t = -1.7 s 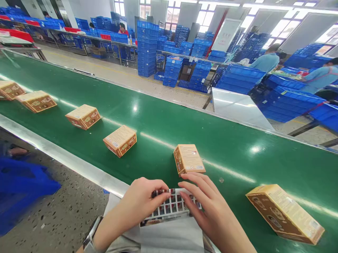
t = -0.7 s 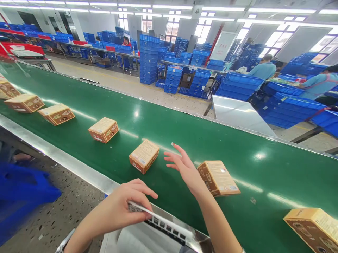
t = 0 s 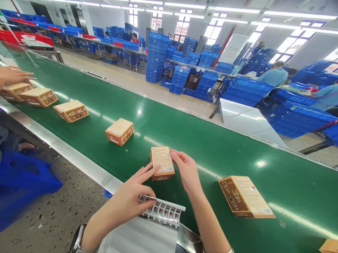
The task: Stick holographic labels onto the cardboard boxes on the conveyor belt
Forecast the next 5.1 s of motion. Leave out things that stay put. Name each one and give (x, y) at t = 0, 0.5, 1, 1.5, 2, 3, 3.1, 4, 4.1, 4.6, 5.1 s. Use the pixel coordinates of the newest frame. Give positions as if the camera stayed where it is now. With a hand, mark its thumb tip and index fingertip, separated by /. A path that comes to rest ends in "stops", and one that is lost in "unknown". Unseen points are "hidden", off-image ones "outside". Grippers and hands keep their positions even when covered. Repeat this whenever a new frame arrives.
sheet of holographic labels: (161, 213) (172, 226) (183, 240) (180, 223) (165, 233) (171, 213) (172, 212) (191, 230) (193, 232) (205, 243) (199, 244)
tan and brown cardboard box: (162, 162) (173, 169) (184, 175) hidden hidden hidden hidden hidden hidden hidden hidden
tan and brown cardboard box: (119, 131) (119, 131) (119, 131) (119, 131) (119, 131) (170, 156) (172, 158) (189, 166) (192, 168) (201, 173) (211, 181)
small holographic label: (169, 153) (177, 160) (188, 167) (200, 173) hidden hidden hidden hidden hidden hidden hidden
small holographic label: hidden hidden hidden hidden hidden (179, 145) (179, 147) (191, 157) (194, 158) (203, 163) (209, 168)
left hand: (152, 199)/(154, 207) (161, 211)/(164, 219) (169, 221)/(174, 230) (171, 214)/(172, 222) (167, 225)/(167, 216) (159, 193)/(161, 200) (160, 193)/(162, 200) (176, 207)/(183, 218) (178, 209)/(185, 220) (190, 217)/(196, 228) (185, 230)/(189, 236)
right hand: (171, 152)/(169, 154) (178, 157)/(176, 161) (187, 163)/(189, 167) (208, 183)/(203, 181) (188, 213)/(173, 208) (180, 146)/(178, 147) (181, 146)/(179, 149) (190, 154)/(192, 160) (191, 155)/(192, 161) (201, 161)/(206, 163) (209, 163)/(208, 164)

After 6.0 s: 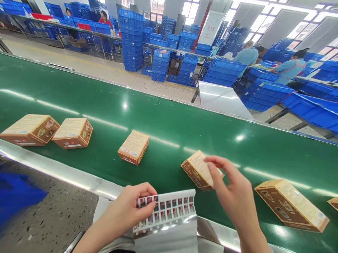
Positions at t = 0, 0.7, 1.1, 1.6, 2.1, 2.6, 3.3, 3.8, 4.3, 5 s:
sheet of holographic labels: (166, 210) (159, 212) (173, 232) (173, 215) (181, 223) (190, 230) (168, 206) (168, 208) (180, 218) (187, 217)
tan and brown cardboard box: (133, 147) (133, 147) (133, 147) (169, 158) (180, 162) (190, 165) (221, 180) stops
tan and brown cardboard box: (73, 133) (73, 133) (73, 133) (73, 133) (73, 133) (73, 133) (73, 133) (157, 161) (165, 165) (251, 194)
small holographic label: hidden hidden (176, 138) (173, 150) (185, 154) (196, 155) hidden hidden hidden hidden
small holographic label: hidden hidden hidden hidden hidden hidden hidden (168, 152) (176, 158) (191, 162)
left hand: (156, 206)/(154, 208) (159, 206)/(156, 203) (158, 224)/(158, 227) (162, 198)/(163, 203) (177, 208)/(177, 213) (186, 214)/(185, 219) (168, 188)/(163, 208) (153, 191)/(151, 205) (168, 200)/(163, 214) (173, 203)/(164, 220)
right hand: (208, 165)/(203, 162) (171, 202)/(160, 204) (179, 149)/(178, 141) (173, 146)/(176, 153) (183, 153)/(185, 156) (195, 149)/(200, 150) (179, 191)/(168, 192) (168, 149)/(170, 157) (173, 154)/(177, 161) (200, 163)/(197, 163)

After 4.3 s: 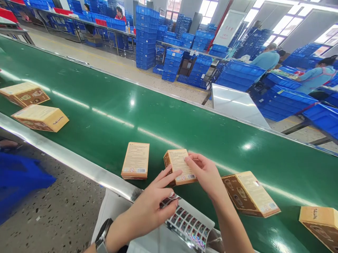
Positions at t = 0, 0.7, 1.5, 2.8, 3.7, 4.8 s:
sheet of holographic labels: (187, 222) (195, 222) (186, 245) (201, 246) (161, 216) (167, 223)
tan and brown cardboard box: (180, 167) (276, 210) stops
tan and brown cardboard box: (41, 118) (41, 118) (41, 118) (41, 118) (41, 118) (167, 166)
small holographic label: (186, 160) (202, 166) hidden hidden hidden hidden
small holographic label: hidden hidden (194, 175) (322, 237) stops
small holographic label: hidden hidden hidden hidden (194, 171) (173, 156)
left hand: (176, 202)/(170, 215) (181, 206)/(170, 221) (166, 228)/(171, 238) (186, 228)/(182, 241) (144, 199)/(143, 211) (159, 201)/(150, 214)
right hand: (184, 156)/(187, 163) (212, 168)/(208, 167) (197, 175)/(193, 182) (225, 182)/(226, 181) (202, 187)/(196, 175) (173, 152)/(172, 157)

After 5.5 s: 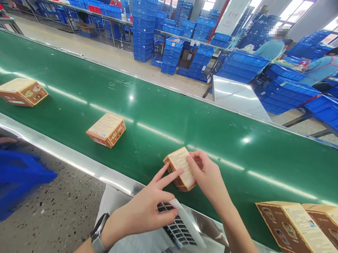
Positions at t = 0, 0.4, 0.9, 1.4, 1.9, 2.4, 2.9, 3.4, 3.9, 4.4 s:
sheet of holographic labels: (181, 228) (185, 231) (175, 201) (176, 209) (175, 219) (176, 216) (175, 211) (169, 209) (179, 215) (190, 217)
tan and brown cardboard box: (181, 169) (194, 174) (283, 211) stops
tan and brown cardboard box: (106, 130) (106, 130) (106, 130) (106, 130) (106, 130) (106, 130) (106, 130) (183, 160) (196, 165) (208, 170)
small holographic label: (187, 158) (201, 162) (210, 168) (210, 168) (210, 168) (210, 168) (210, 168) hidden hidden hidden
small holographic label: hidden hidden hidden hidden hidden hidden hidden (199, 152) (203, 159) (216, 163)
left hand: (171, 211)/(162, 220) (175, 209)/(173, 223) (160, 179)/(157, 187) (158, 187)/(144, 204) (173, 203)/(172, 213) (170, 203)/(170, 209) (167, 198)/(168, 204) (174, 202)/(170, 206) (185, 210)/(181, 213) (194, 210)/(191, 215)
right hand: (186, 155)/(188, 162) (200, 151)/(203, 153) (194, 203)/(194, 183) (195, 204)/(194, 215) (186, 211)/(183, 218) (197, 212)/(189, 202) (203, 209)/(194, 213) (202, 151)/(196, 152) (204, 156)/(201, 164) (218, 159)/(224, 162)

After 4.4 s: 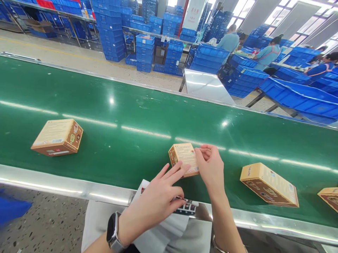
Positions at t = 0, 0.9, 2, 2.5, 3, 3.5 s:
sheet of holographic labels: (178, 207) (161, 204) (139, 194) (154, 198) (164, 200) (174, 206)
tan and brown cardboard box: (184, 160) (230, 176) stops
tan and brown cardboard box: (58, 137) (58, 137) (115, 148) (128, 151) (138, 154) (149, 156)
small holographic label: (193, 152) (214, 158) hidden hidden hidden hidden
small holographic label: hidden hidden (143, 144) (141, 143) (152, 145) (162, 147)
left hand: (182, 200)/(179, 205) (156, 194)/(156, 204) (132, 187)/(131, 196) (146, 188)/(145, 196) (161, 190)/(154, 201) (169, 194)/(162, 201)
right hand: (195, 147)/(201, 149) (178, 189)/(168, 188) (145, 143)/(146, 144) (140, 141)/(141, 142) (151, 143)/(152, 145) (161, 146)/(166, 148)

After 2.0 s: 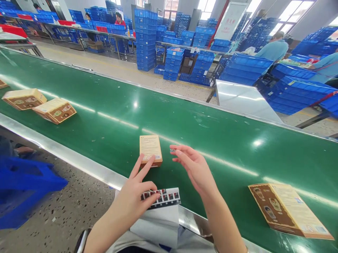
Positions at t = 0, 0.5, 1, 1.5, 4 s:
sheet of holographic labels: (161, 200) (175, 208) (186, 214) (196, 224) hidden
tan and brown cardboard box: (151, 150) (160, 155) (171, 160) (181, 164) hidden
small holographic label: (173, 150) (169, 149) (179, 152) (190, 157) hidden
left hand: (155, 190)/(153, 199) (167, 195)/(165, 203) (183, 202)/(175, 211) (191, 209)/(183, 215) unknown
right hand: (176, 150)/(174, 151) (169, 146)/(168, 147) (179, 150)/(178, 153) (189, 155)/(192, 158) unknown

